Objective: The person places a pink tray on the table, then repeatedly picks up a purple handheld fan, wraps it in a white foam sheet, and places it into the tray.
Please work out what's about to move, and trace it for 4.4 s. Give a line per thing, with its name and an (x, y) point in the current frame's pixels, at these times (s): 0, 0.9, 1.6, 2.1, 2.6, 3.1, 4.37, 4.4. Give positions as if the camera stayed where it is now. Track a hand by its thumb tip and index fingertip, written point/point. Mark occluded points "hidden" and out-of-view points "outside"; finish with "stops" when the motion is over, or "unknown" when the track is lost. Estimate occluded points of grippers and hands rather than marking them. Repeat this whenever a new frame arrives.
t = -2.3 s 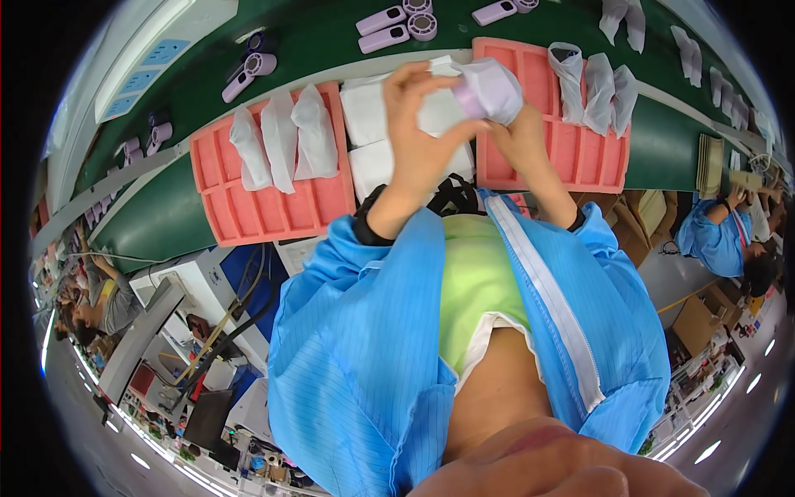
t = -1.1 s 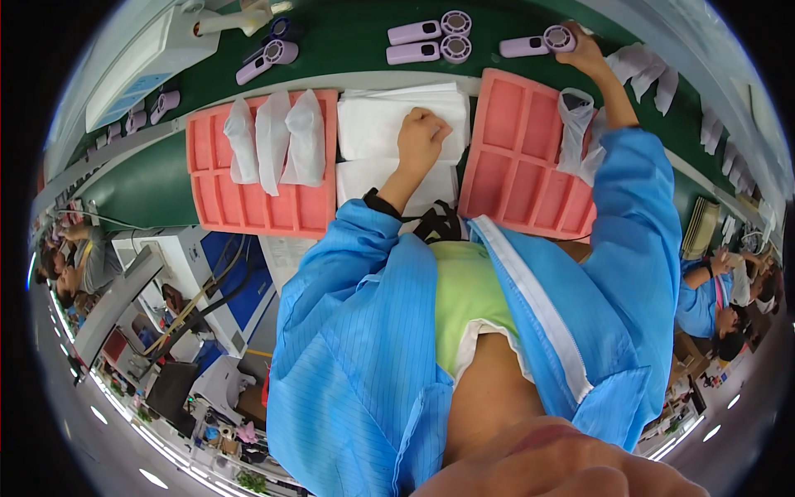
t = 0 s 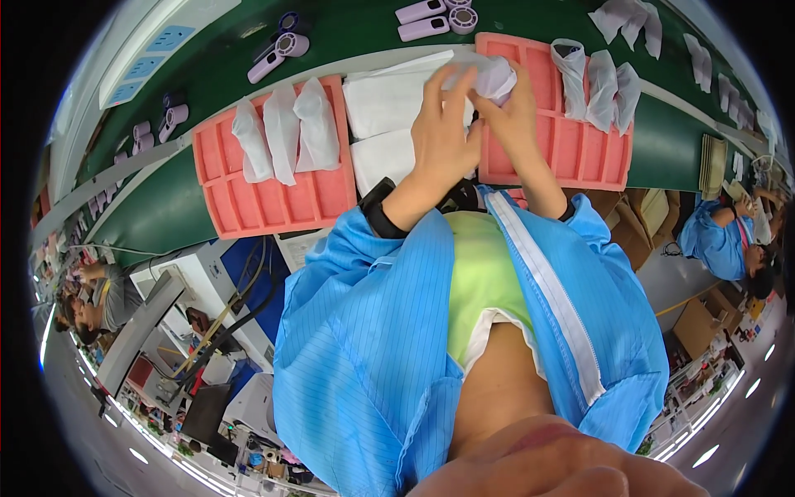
purple handheld fan: (493, 82) (502, 74) outside stops
purple handheld fan: (439, 25) (439, 25) (462, 25) (519, 70) (452, 110) (458, 104) outside outside
purple handheld fan: (435, 7) (435, 7) (435, 7) (435, 7) (435, 7) (435, 7) (496, 12) (499, 11)
white foam sleeve: (487, 75) (502, 75) outside stops
white foam sleeve: hidden hidden hidden (409, 95) (428, 89) (458, 93) outside outside
left hand: (484, 113)/(486, 90) (475, 87)/(462, 76) (459, 107)/(451, 98) (448, 97)/(443, 96) (449, 104)/(448, 99) (469, 113)/(470, 80) (456, 106)/(448, 99) (458, 105)/(450, 98)
right hand: (476, 96)/(495, 58) (490, 111)/(498, 88) (485, 35)/(484, 11) (531, 85)/(548, 60) (445, 124)/(452, 77) (459, 123)/(481, 73) (523, 4)/outside (522, 8)/outside

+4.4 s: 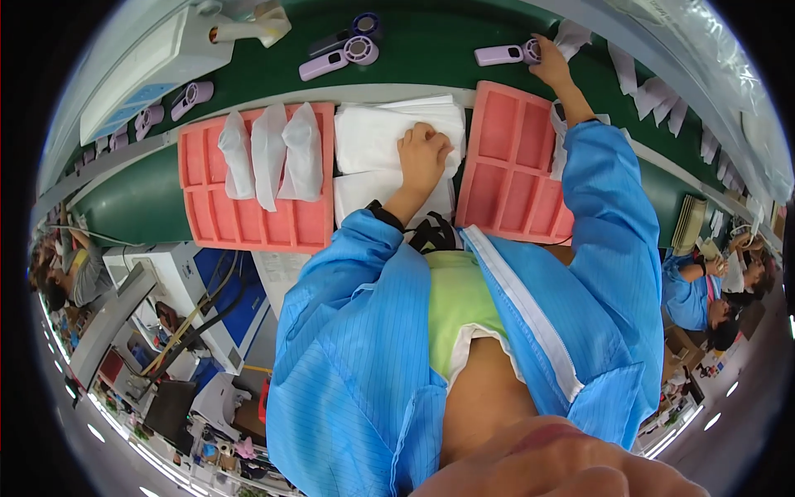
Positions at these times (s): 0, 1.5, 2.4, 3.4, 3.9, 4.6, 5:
purple handheld fan: (512, 53) (440, 168) (492, 77) (589, 66) stops
purple handheld fan: (339, 58) (339, 58) (339, 58) (475, 170) (433, 203) (414, 300) (445, 255)
white foam sleeve: hidden (445, 154) (492, 82) (589, 66) stops
white foam sleeve: hidden hidden hidden (374, 158) (382, 220) (407, 342) (446, 293)
left hand: (450, 148)/(444, 141) (448, 178)/(456, 151) (424, 128)/(410, 120) (431, 138)/(428, 136) (420, 148)/(426, 147) (452, 196)/(459, 162) (467, 179)/(454, 163)
right hand: (536, 53)/(547, 34) (454, 183)/(478, 141) (493, 101)/(496, 92) (499, 152)/(524, 123) (439, 175)/(455, 140) (452, 202)/(467, 155) (460, 164)/(473, 137)

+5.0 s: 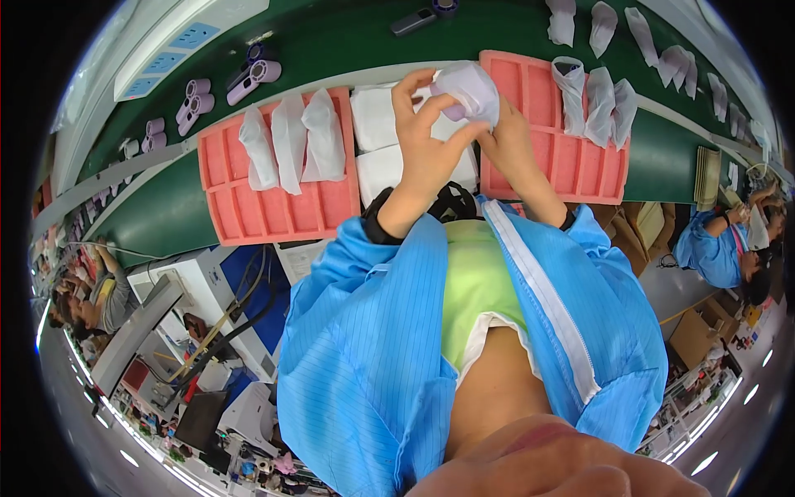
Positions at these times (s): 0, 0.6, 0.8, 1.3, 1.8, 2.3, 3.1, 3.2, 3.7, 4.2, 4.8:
purple handheld fan: (465, 94) (529, 3) outside (576, 21) stops
dark navy handheld fan: (425, 16) (425, 16) (425, 16) (485, 47) (456, 127) (479, 111) (473, 115) (476, 102) (552, 80) (544, 84) (544, 84)
purple handheld fan: (253, 80) (253, 80) (253, 80) (253, 80) (253, 80) (253, 80) (253, 80) (253, 80) (298, 62) (419, 71) (533, 107)
white foam sleeve: (470, 89) (529, 4) outside (576, 21) stops
white foam sleeve: hidden hidden hidden (406, 111) (421, 101) (473, 101) (478, 104) (481, 97) (552, 80) (544, 84) (544, 84)
left hand: (481, 122)/(465, 106) (459, 115)/(448, 108) (459, 126)/(452, 118) (446, 112)/(443, 114) (441, 108)/(443, 110) (477, 141)/(484, 120) (490, 132)/(471, 120) (485, 129)/(469, 122) (347, 55)/(323, 49) (441, 90)/(421, 62) (462, 115)/(453, 111)
right hand: (472, 123)/(480, 97) (518, 26)/(531, 21) (499, 18)/(508, 1) (500, 61)/(505, 31) (457, 140)/(462, 104) (470, 123)/(487, 81) (473, 132)/(482, 99) (468, 127)/(479, 98) (538, 104)/(550, 98) (461, 109)/(477, 76) (534, 129)/(556, 114)

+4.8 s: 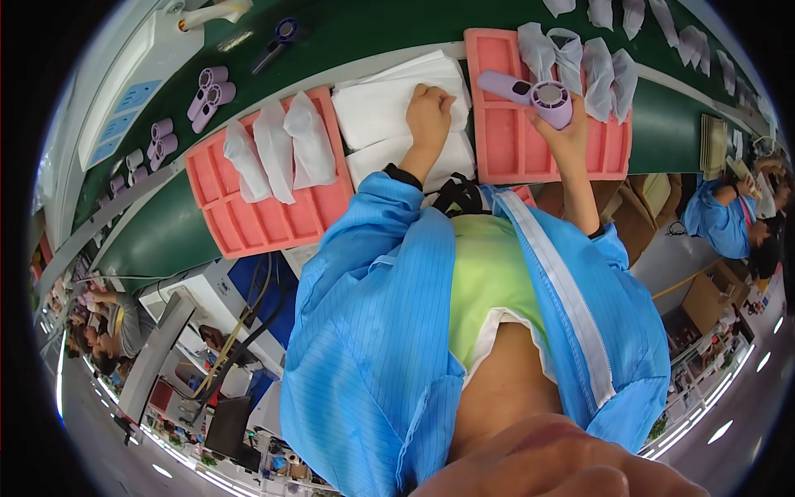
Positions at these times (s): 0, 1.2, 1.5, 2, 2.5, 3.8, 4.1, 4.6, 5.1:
purple handheld fan: (528, 94) (423, 100) (457, 89) (419, 73) outside hidden hidden hidden hidden
dark navy handheld fan: (276, 43) (276, 43) (276, 43) (276, 43) (338, 31) (545, 123) (548, 110) (516, 109) (474, 111)
white foam sleeve: (397, 106) (424, 89) (465, 84) (420, 73) outside hidden hidden hidden hidden
white foam sleeve: hidden hidden hidden hidden hidden (389, 97) (392, 101) (378, 107) (363, 129)
left hand: (452, 99)/(443, 96) (448, 116)/(438, 90) (454, 122)/(430, 88) (353, 43)/(343, 40) (339, 50)/(335, 37) (430, 107)/(424, 105) (441, 98)/(433, 97) (413, 104)/(408, 102) (403, 109)/(396, 108)
right hand: (531, 112)/(553, 93) (449, 129)/(453, 74) (453, 136)/(449, 100) (441, 87)/(437, 86) (452, 13)/outside (511, 133)/(529, 110) (513, 127)/(528, 103) (481, 130)/(492, 98) (466, 132)/(467, 98)

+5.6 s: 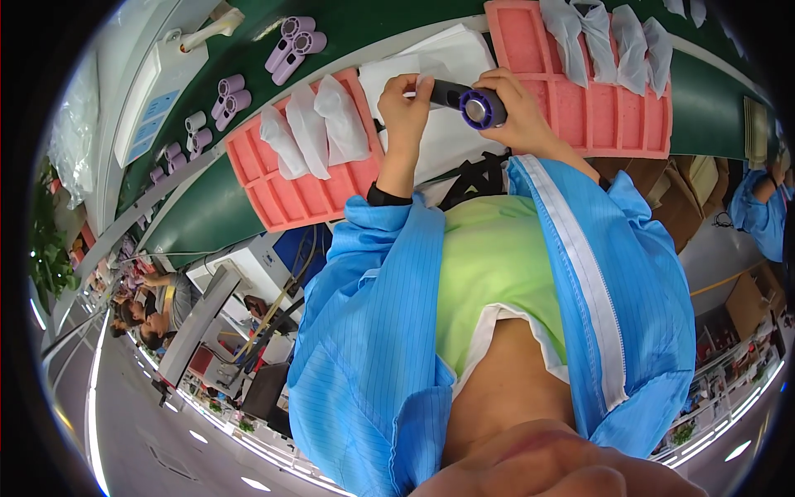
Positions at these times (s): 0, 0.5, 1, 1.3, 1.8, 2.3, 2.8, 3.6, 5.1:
dark navy handheld fan: (462, 99) (465, 63) (487, 86) (473, 57) (525, 21) stops
purple handheld fan: (297, 55) (297, 55) (297, 55) (297, 55) (324, 41) (452, 54) (545, 62) (461, 85) (479, 29)
white foam sleeve: (395, 80) (457, 55) (489, 78) (479, 52) (525, 21) stops
white foam sleeve: hidden hidden hidden hidden hidden hidden (416, 78) (371, 75) (477, 27)
left hand: (428, 79)/(424, 80) (491, 107)/(482, 91) (485, 103)/(473, 63) (487, 77)/(468, 63) (359, 25)/(335, 29) (464, 63)/(439, 32) (472, 81)/(463, 73) (420, 68)/(426, 66) (466, 55)/(447, 50)
right hand: (482, 121)/(478, 82) (472, 85)/(474, 34) (481, 112)/(477, 64) (485, 85)/(492, 58) (520, 59)/(535, 41) (463, 69)/(473, 29) (545, 79)/(572, 59) (473, 102)/(482, 62) (475, 70)/(484, 43)

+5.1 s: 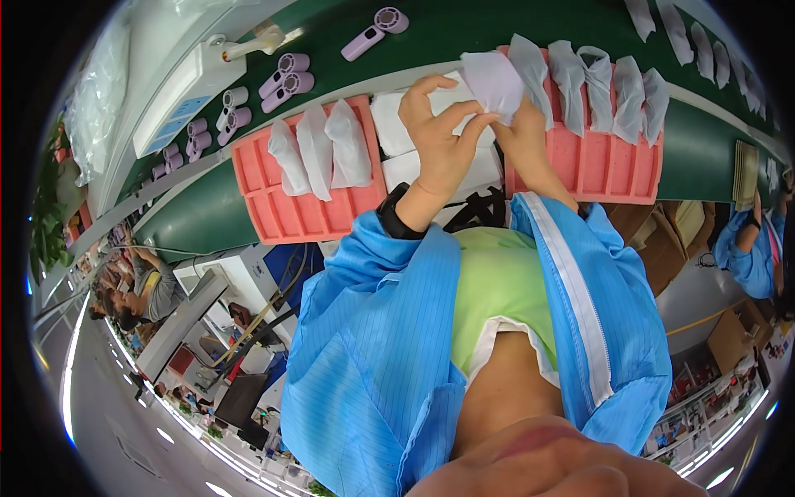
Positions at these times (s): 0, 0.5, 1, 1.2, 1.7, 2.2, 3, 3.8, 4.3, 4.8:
purple handheld fan: (493, 84) outside (539, 18) stops
purple handheld fan: (374, 34) (386, 34) (525, 95) (544, 120) (495, 135) (488, 113) (473, 117) (487, 89) outside outside
white foam sleeve: (493, 84) outside (539, 18) stops
white foam sleeve: hidden hidden (421, 113) (428, 113) (450, 106) (478, 99) (481, 105) (495, 88) outside outside
left hand: (476, 102)/(459, 96) (386, 52)/(379, 32) (482, 123)/(470, 109) (481, 121)/(473, 116) (467, 119)/(469, 122) (502, 147)/(501, 132) (490, 128)/(469, 108) (487, 115)/(478, 107) (463, 108)/(452, 102) (479, 115)/(476, 113)
right hand: (481, 115)/(492, 89) (503, 21)/(515, 2) (531, 122)/(543, 93) (548, 140)/(564, 115) (492, 145)/(498, 115) (487, 124)/(489, 86) (484, 132)/(492, 103) (492, 124)/(506, 99) (499, 12)/(513, 7) (364, 72)/(361, 45)

